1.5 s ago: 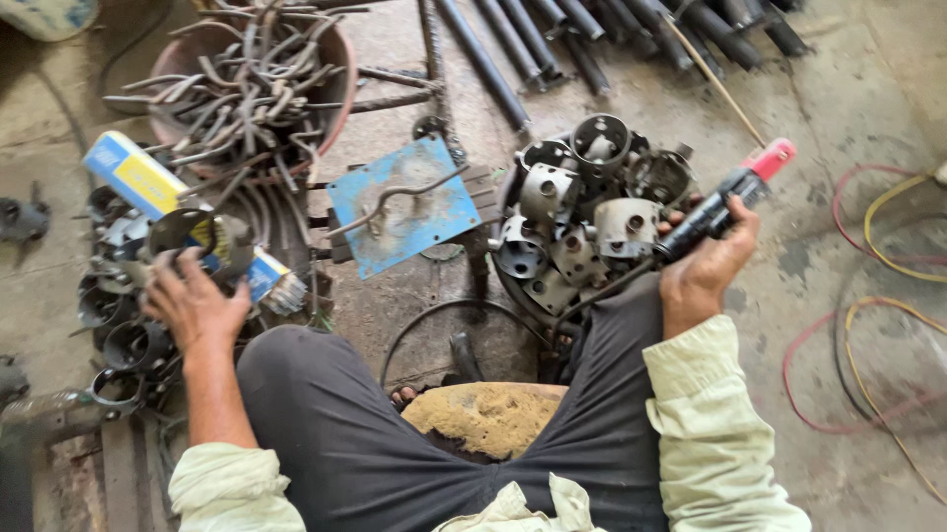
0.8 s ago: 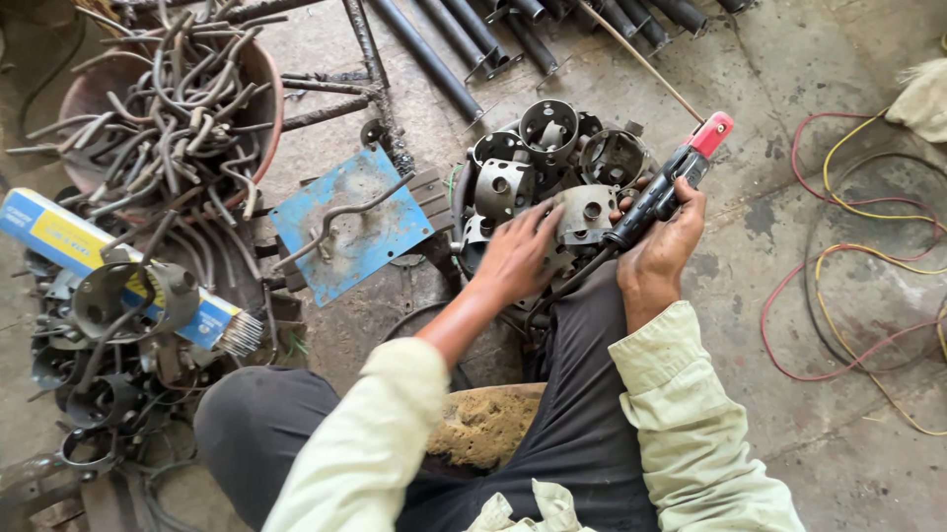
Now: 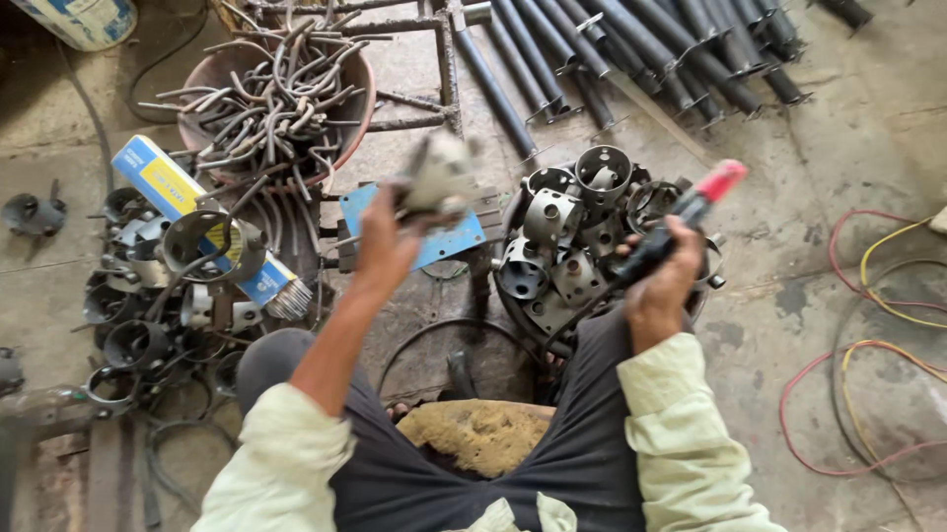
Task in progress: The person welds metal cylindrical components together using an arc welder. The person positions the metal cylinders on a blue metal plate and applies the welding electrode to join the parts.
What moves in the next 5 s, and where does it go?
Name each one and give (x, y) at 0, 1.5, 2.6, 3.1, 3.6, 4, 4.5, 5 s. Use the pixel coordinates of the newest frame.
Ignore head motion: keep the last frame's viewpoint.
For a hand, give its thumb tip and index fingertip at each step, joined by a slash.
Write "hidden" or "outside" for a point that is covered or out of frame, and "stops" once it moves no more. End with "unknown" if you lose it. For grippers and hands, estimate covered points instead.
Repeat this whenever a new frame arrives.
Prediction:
red and black electrode holder: (678, 226) (547, 192) (560, 198) (567, 205) (452, 207) (461, 216) (568, 215) (546, 241)
perforated metal cylinder: (436, 177) (360, 216) (382, 210) (382, 212) (391, 202) (396, 211) (386, 217) (378, 220)
blue metal plate: (413, 226) (413, 226) (413, 226) (413, 226) (413, 226) (413, 226) (397, 233) (388, 234)
left hand: (443, 215)/(419, 186) (389, 243)/(383, 236) (415, 234)/(399, 210) (335, 207)/(310, 172) (395, 225)/(361, 170) (344, 209)/(343, 178) (404, 246)/(352, 179) (383, 250)/(351, 175)
right hand: (677, 220)/(671, 213) (512, 222)/(563, 186) (523, 226)/(577, 187) (573, 208)/(556, 192) (456, 214)/(441, 192) (468, 224)/(450, 199) (541, 239)/(567, 208) (502, 270)/(560, 234)

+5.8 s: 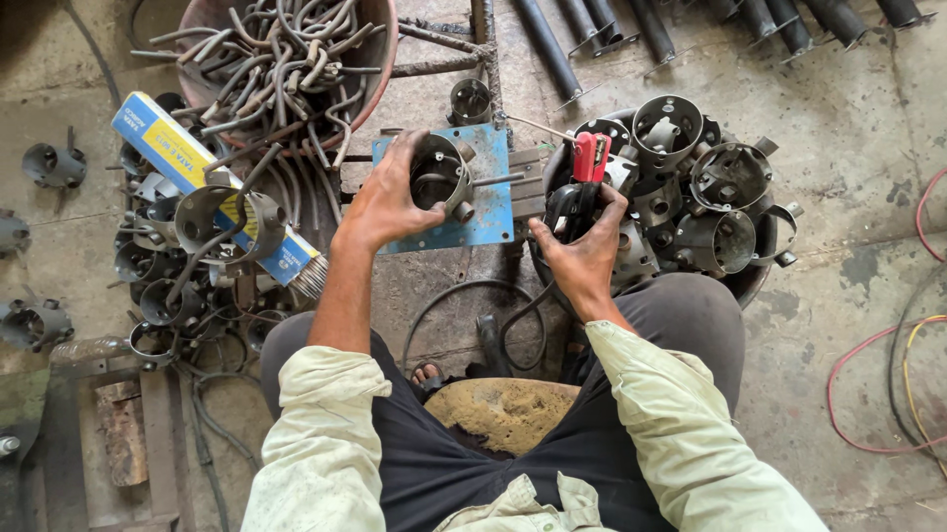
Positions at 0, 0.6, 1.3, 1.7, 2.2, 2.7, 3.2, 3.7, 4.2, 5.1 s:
red and black electrode holder: (580, 192) (585, 201) (553, 231) (548, 238) (546, 240) (548, 237) (598, 183) (560, 184) (568, 181) (587, 184)
right hand: (533, 221)/(598, 187) (555, 217)/(593, 185) (536, 238)/(572, 201) (534, 248)/(564, 205) (535, 249)/(565, 208) (537, 243)/(562, 206) (554, 195)/(613, 169) (528, 204)/(581, 157) (535, 200)/(584, 166) (549, 204)/(590, 173)

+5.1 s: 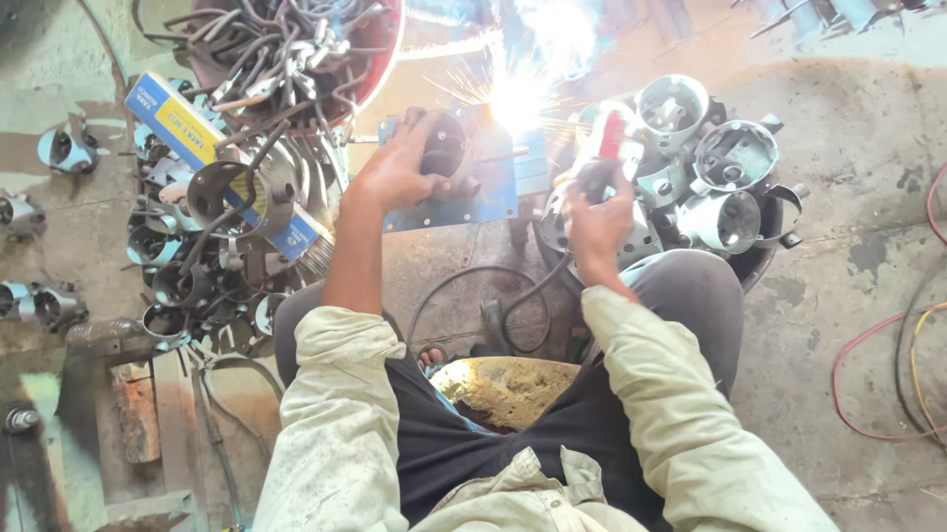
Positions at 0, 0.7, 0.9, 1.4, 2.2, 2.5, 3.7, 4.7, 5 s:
red and black electrode holder: (601, 166) (588, 165) (615, 166) (581, 267) (566, 259) (562, 258) (555, 256) (564, 250) (576, 251)
right hand: (562, 185)/(604, 154) (555, 183)/(601, 151) (567, 186)/(624, 149) (545, 283)/(598, 235) (534, 277)/(586, 228) (531, 279)/(582, 228) (525, 280)/(574, 226) (529, 273)/(577, 223) (535, 271)/(586, 225)

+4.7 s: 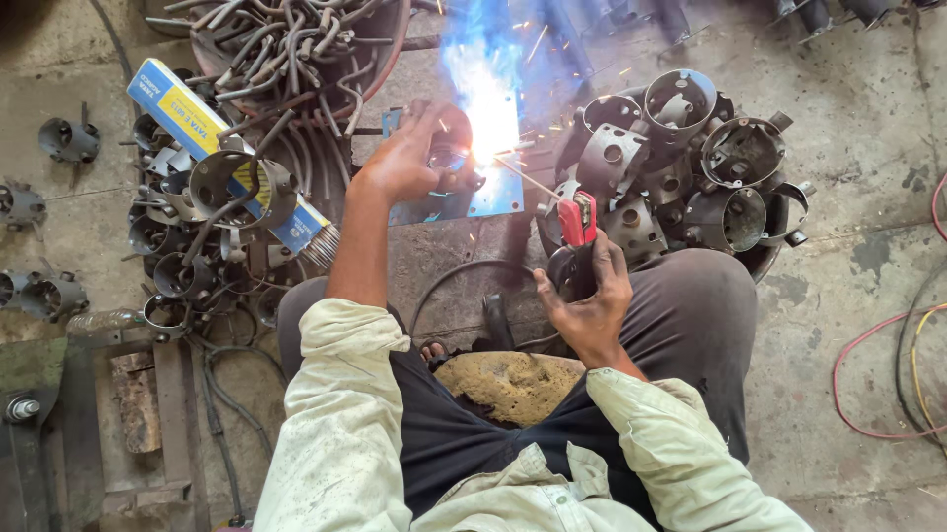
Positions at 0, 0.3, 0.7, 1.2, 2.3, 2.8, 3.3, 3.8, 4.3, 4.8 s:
red and black electrode holder: (576, 250) (588, 251) (578, 250) (577, 251) (702, 227) (663, 229) (656, 228) (586, 245) (597, 214) (574, 180)
blue metal plate: (451, 158) (451, 158) (451, 158) (451, 158) (451, 158) (462, 164) (459, 158) (463, 159) (465, 161) (471, 159)
left hand: (447, 183)/(442, 99) (448, 184)/(445, 99) (456, 187)/(446, 98) (456, 181)/(461, 105) (449, 181)/(446, 99) (478, 147)/(420, 115) (472, 165)/(440, 81) (446, 178)/(461, 91) (461, 178)/(450, 82) (469, 168)/(445, 82)
right hand: (539, 272)/(589, 222) (546, 269)/(599, 225) (542, 271)/(594, 224) (539, 273)/(592, 226) (726, 219)/(705, 206) (670, 225)/(662, 216) (636, 233)/(651, 209) (551, 277)/(613, 230) (587, 219)/(592, 196) (567, 183)/(591, 152)

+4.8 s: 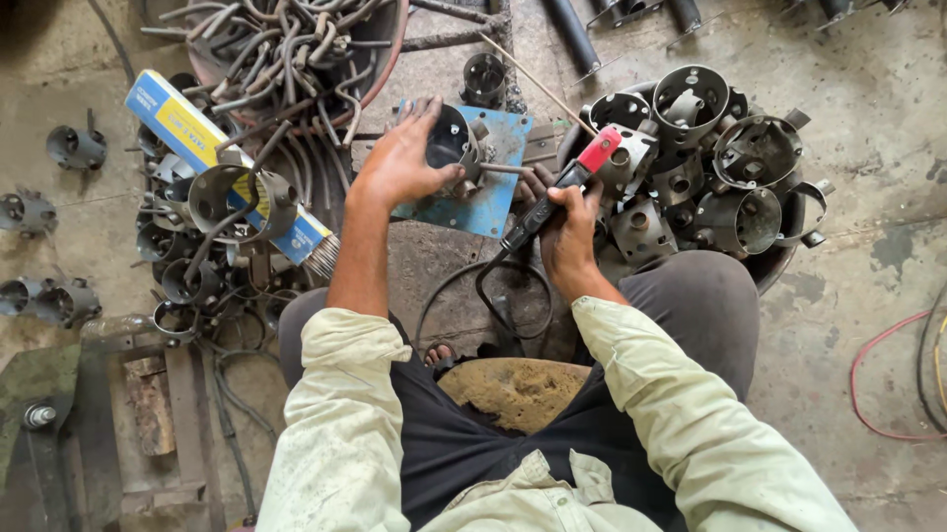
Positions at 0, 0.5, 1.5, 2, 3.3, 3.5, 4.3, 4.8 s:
red and black electrode holder: (564, 186) (563, 190) (555, 188) (662, 203) (553, 260) stops
right hand: (557, 191)/(581, 158) (559, 198)/(575, 163) (561, 195)/(548, 164) (670, 203)/(651, 178) (528, 291)/(574, 233) stops

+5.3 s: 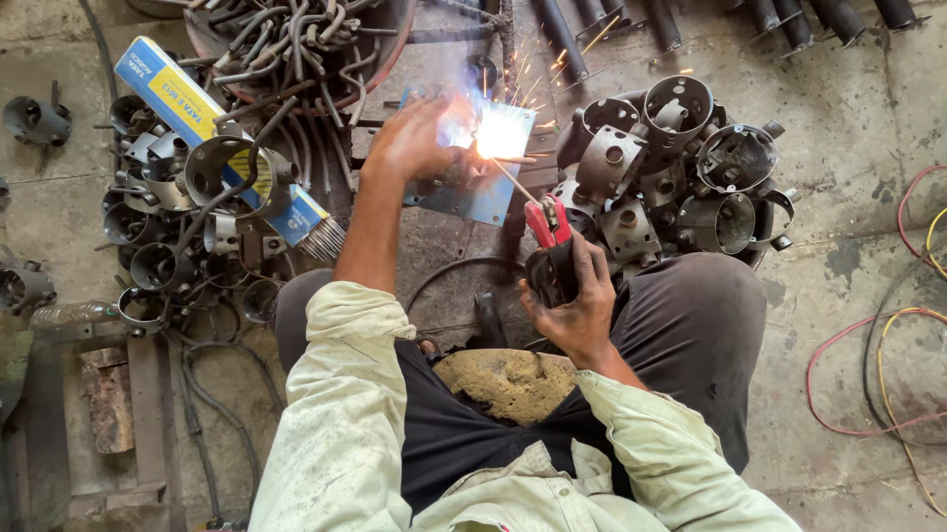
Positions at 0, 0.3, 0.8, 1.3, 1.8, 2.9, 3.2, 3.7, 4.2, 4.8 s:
red and black electrode holder: (552, 251) (552, 250) (553, 251) (553, 251) (548, 249) (556, 245) (554, 245) (551, 247) (639, 222) (647, 219)
blue metal plate: (463, 158) (463, 158) (463, 158) (463, 158) (463, 158) (463, 158) (463, 158) (463, 158) (463, 158) (468, 178)
left hand: (454, 153)/(444, 92) (458, 159)/(445, 87) (471, 167)/(444, 82) (454, 151)/(448, 81) (464, 157)/(455, 87) (463, 163)/(445, 79) (462, 162)/(446, 79) (466, 159)/(452, 87) (473, 149)/(441, 77) (484, 169)/(436, 82)
right hand: (526, 282)/(570, 225) (526, 277)/(573, 224) (527, 279)/(575, 226) (524, 279)/(570, 223) (524, 280)/(568, 224) (530, 275)/(578, 221) (528, 275)/(575, 222) (525, 276)/(569, 222) (591, 249)/(651, 208) (604, 248)/(655, 208)

